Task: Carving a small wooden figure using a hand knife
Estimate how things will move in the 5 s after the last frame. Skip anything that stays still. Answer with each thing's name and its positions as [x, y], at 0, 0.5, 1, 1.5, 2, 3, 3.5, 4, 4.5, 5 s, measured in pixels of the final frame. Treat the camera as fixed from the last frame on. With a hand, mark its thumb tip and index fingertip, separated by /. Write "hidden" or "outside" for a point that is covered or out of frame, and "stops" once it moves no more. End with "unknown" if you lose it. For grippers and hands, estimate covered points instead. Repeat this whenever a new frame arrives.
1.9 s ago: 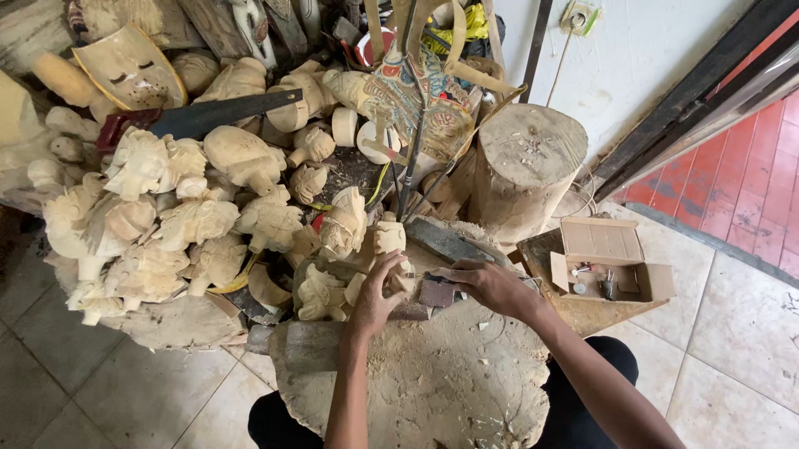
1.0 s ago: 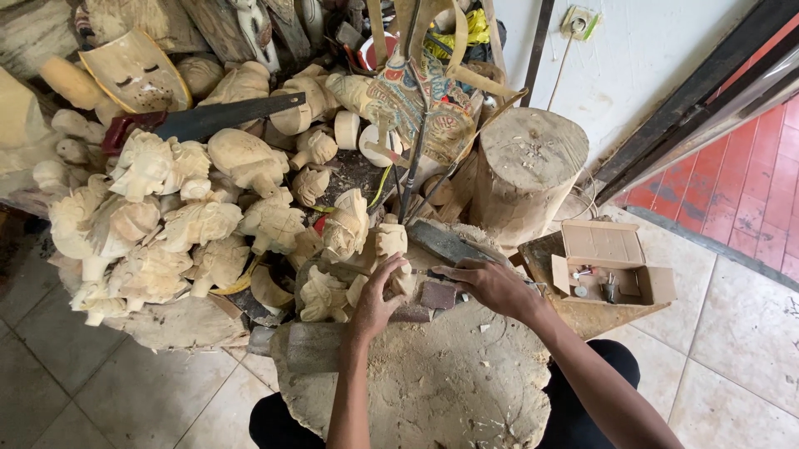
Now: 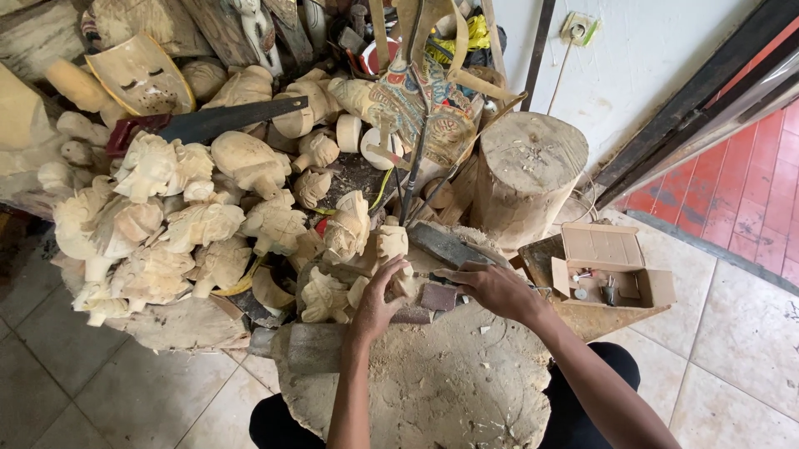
left hand: [408, 301]/[410, 261] [412, 298]/[409, 260] [412, 299]/[404, 257] [414, 299]/[403, 255] [424, 295]/[398, 252] [414, 302]/[404, 257] [416, 301]/[405, 256] [423, 296]/[405, 254] [412, 299]/[399, 254] [410, 302]/[401, 257]

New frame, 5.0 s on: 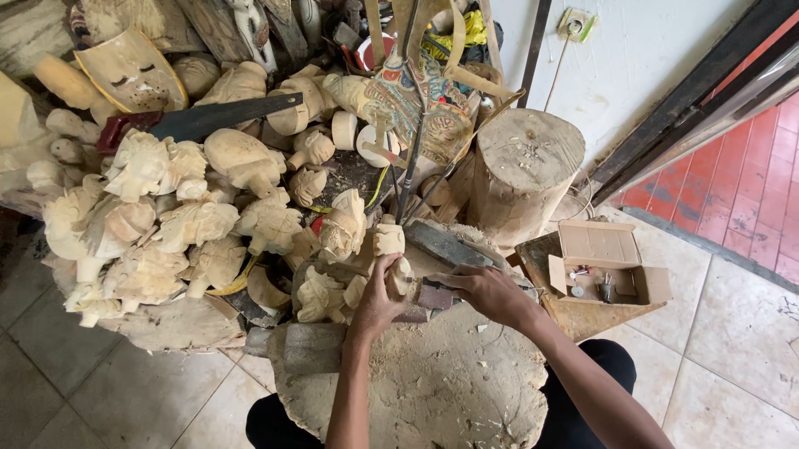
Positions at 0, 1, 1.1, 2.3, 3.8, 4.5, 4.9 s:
left hand: [406, 302]/[398, 256] [425, 298]/[397, 251] [425, 300]/[398, 251] [423, 293]/[402, 267] stops

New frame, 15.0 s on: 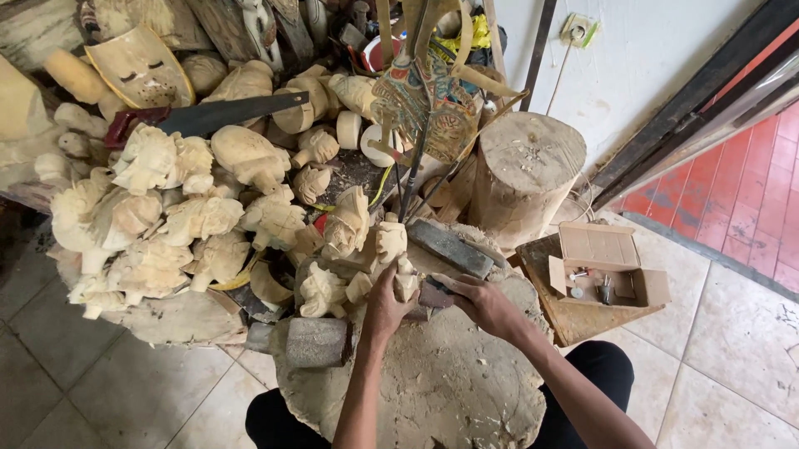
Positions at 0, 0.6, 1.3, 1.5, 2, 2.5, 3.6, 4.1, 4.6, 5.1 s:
dark-handled carving knife: [438, 286] [437, 290] [436, 289] [436, 291] [436, 287] [437, 287] [450, 274] [446, 292] stops
left hand: [417, 297]/[402, 258] [420, 293]/[402, 254] [419, 294]/[402, 252] [419, 293]/[402, 252] [420, 292]/[402, 251] [419, 294]/[402, 254] [419, 291]/[389, 251] [420, 294]/[407, 261] [413, 294]/[401, 274] [419, 294]/[407, 280]
right hand: [449, 300]/[440, 292] [448, 303]/[435, 283] [448, 303]/[435, 284] [448, 304]/[432, 282] [445, 303]/[433, 279] [445, 301]/[437, 292] [457, 292]/[448, 266] [456, 300]/[441, 284] [452, 303]/[440, 291] [453, 306]/[450, 305]

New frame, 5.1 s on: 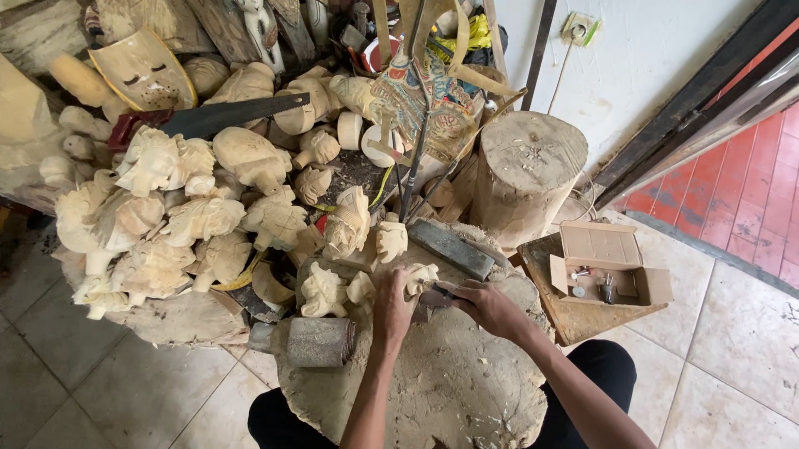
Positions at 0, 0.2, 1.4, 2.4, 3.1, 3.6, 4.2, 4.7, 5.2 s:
left hand: [420, 293]/[408, 279] [428, 299]/[414, 285] [434, 307]/[409, 285] [431, 303]/[406, 283] [432, 299]/[407, 277] stops
right hand: [453, 305]/[451, 304] [451, 305]/[448, 302] [449, 300]/[447, 297] [451, 301]/[442, 289] [439, 298]/[435, 290] [446, 295]/[440, 285] [441, 302]/[432, 285] [443, 305]/[431, 286] [435, 300]/[424, 282]

